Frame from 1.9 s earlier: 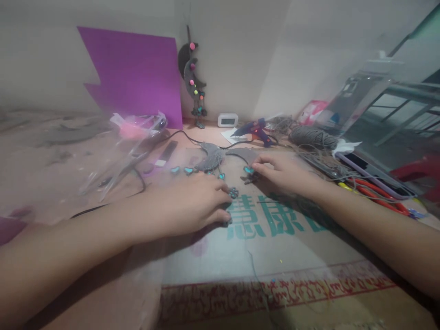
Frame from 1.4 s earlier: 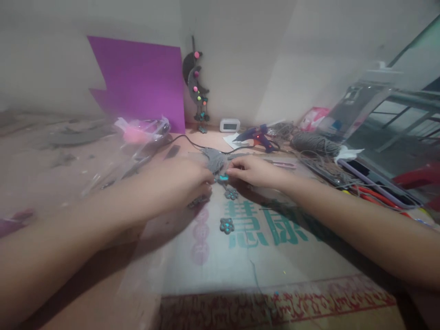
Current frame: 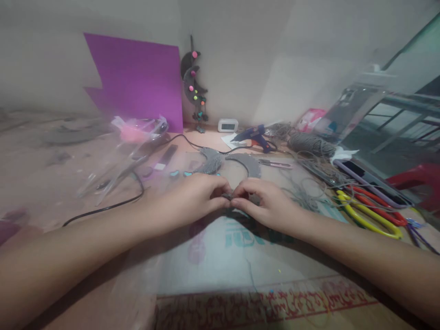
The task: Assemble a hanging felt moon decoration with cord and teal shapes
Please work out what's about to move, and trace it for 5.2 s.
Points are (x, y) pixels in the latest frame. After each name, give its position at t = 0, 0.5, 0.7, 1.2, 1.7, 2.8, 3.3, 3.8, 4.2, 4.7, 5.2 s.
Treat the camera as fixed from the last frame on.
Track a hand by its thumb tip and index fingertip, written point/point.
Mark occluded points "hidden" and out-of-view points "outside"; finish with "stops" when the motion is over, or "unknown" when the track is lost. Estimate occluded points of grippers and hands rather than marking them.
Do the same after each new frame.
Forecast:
grey felt flower with teal center: (211, 212) (198, 199) stops
pink craft knife: (276, 164) (276, 164) (276, 164) (276, 164) (276, 164) (276, 164) (276, 164) (276, 164) (272, 163) (268, 162) (261, 157)
length of grey cord: hidden hidden hidden hidden hidden (228, 179) (230, 183) (227, 193) (243, 202) (242, 203) (237, 198)
left hand: (228, 201)/(226, 205) (217, 174)/(218, 173) (217, 181)/(220, 178) (219, 183)/(220, 183) (219, 184)/(219, 184) (226, 179)/(226, 181) (222, 180)/(218, 179) (222, 182)/(221, 183) (223, 181)/(221, 182) (223, 181)/(220, 182) (220, 176)/(220, 175)
right hand: (233, 201)/(236, 207) (232, 187)/(237, 197) (230, 191)/(236, 195) (233, 197)/(226, 195) (267, 179)/(257, 177) (230, 184)/(233, 185) (241, 188)/(240, 193) (233, 202)/(234, 203) (261, 155)/(258, 150) (272, 162)/(269, 162) (270, 155)/(258, 157)

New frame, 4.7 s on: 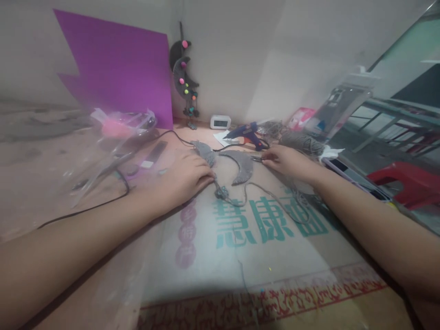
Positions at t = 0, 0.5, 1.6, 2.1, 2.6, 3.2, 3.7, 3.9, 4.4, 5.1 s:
teal and grey felt charm: hidden hidden hidden hidden (211, 176) (211, 176) (215, 177) (216, 177) (215, 165) (215, 171)
pink craft knife: (261, 159) (254, 155) (248, 165) (259, 164) (267, 164) stops
length of grey cord: (234, 202) (229, 197) (225, 179) (227, 184) (228, 181) (226, 184) (226, 185) (226, 185) (219, 204) (224, 202)
left hand: (214, 179)/(212, 180) (211, 174)/(212, 173) (215, 173)/(215, 172) (223, 185)/(226, 179) (208, 172)/(211, 167) (212, 178)/(213, 173) (210, 178)/(214, 175) (212, 179)/(212, 177) (212, 163)/(211, 167) (215, 168)/(211, 170)
right hand: (264, 160)/(261, 160) (262, 153)/(250, 155) (253, 166)/(243, 167) (235, 179)/(231, 174) (231, 181)/(232, 189) (229, 182)/(229, 189) (229, 182)/(229, 189) (229, 184)/(228, 191) (221, 205)/(226, 206) (270, 143)/(271, 143)

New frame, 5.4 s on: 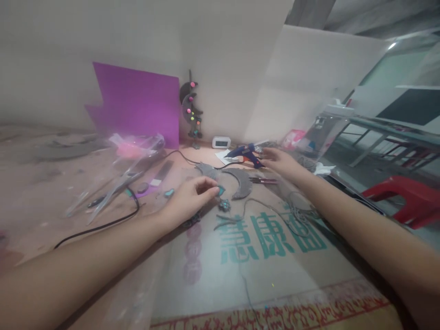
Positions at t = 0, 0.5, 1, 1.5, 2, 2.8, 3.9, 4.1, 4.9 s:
blue hot glue gun: (245, 152) (247, 147) (269, 172) (262, 191) stops
right hand: (259, 160)/(259, 151) (247, 157)/(249, 158) (256, 181)/(255, 182) (255, 198)/(255, 203) (251, 198)/(262, 207) (252, 196)/(257, 202) stops

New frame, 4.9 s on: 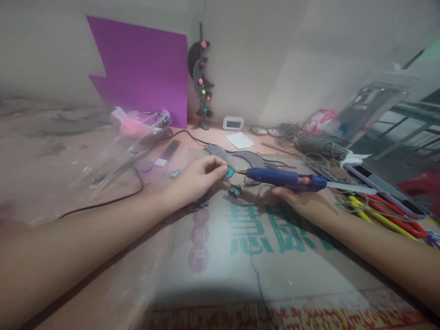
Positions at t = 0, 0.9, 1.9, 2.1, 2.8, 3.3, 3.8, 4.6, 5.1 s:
blue hot glue gun: (285, 179) (285, 178) (289, 177) (329, 143) (257, 133) stops
length of grey cord: (238, 203) (238, 203) (238, 203) (238, 203) (238, 203) (238, 203) (238, 202) (248, 194) (247, 192)
right hand: (268, 186)/(271, 189) (270, 185)/(275, 190) (270, 182)/(277, 191) (332, 149)/(302, 164) (253, 140)/(257, 142) (252, 186)/(252, 183) (250, 209)/(245, 200) (259, 191)/(259, 198) (259, 191)/(259, 197)

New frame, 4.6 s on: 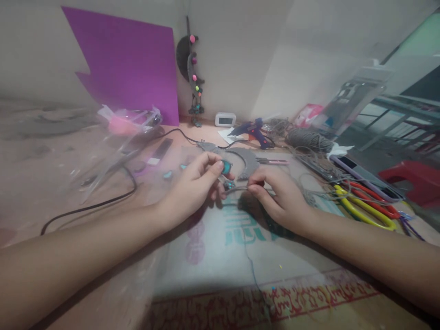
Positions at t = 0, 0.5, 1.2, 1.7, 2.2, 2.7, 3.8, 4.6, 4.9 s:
teal and grey felt charm: (226, 168) (225, 171) (240, 195) (238, 192) (242, 196) (233, 182) (235, 180) (237, 184) (238, 185)
length of grey cord: (241, 188) (240, 186) (251, 186) (247, 183) (243, 186) (243, 179) (242, 183) (241, 180) (242, 179)
left hand: (224, 163)/(223, 170) (225, 166)/(223, 174) (241, 188)/(235, 198) (237, 186)/(235, 191) (238, 192)/(236, 199) (233, 177)/(230, 184) (235, 177)/(230, 182) (236, 179)/(232, 185) (237, 180)/(233, 186)
right hand: (251, 184)/(251, 191) (250, 185)/(251, 190) (264, 173)/(261, 179) (258, 172)/(250, 159) (243, 186)/(238, 184) (249, 180)/(249, 184) (244, 184)/(248, 185) stops

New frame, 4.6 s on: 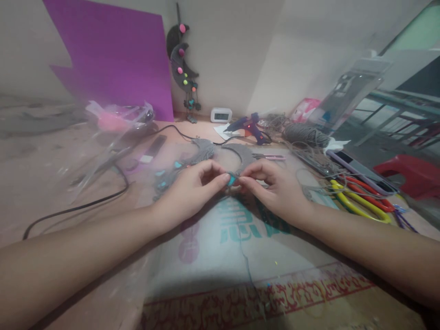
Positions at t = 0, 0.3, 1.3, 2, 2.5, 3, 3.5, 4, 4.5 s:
length of grey cord: (236, 176) (237, 176) (233, 164) (234, 172) (233, 174) (232, 172) stops
left hand: (231, 175)/(227, 182) (232, 176)/(228, 182) (230, 174)/(221, 174) (230, 173)/(230, 177) (231, 176)/(228, 183) (229, 170)/(226, 172) (207, 155)/(212, 163) (218, 165)/(214, 162) (216, 161)/(218, 160)
right hand: (238, 180)/(244, 181) (239, 180)/(244, 180) (241, 179)/(240, 179) (239, 182)/(238, 185) (237, 183)/(237, 188) (237, 182)/(237, 186) (240, 177)/(240, 181) stops

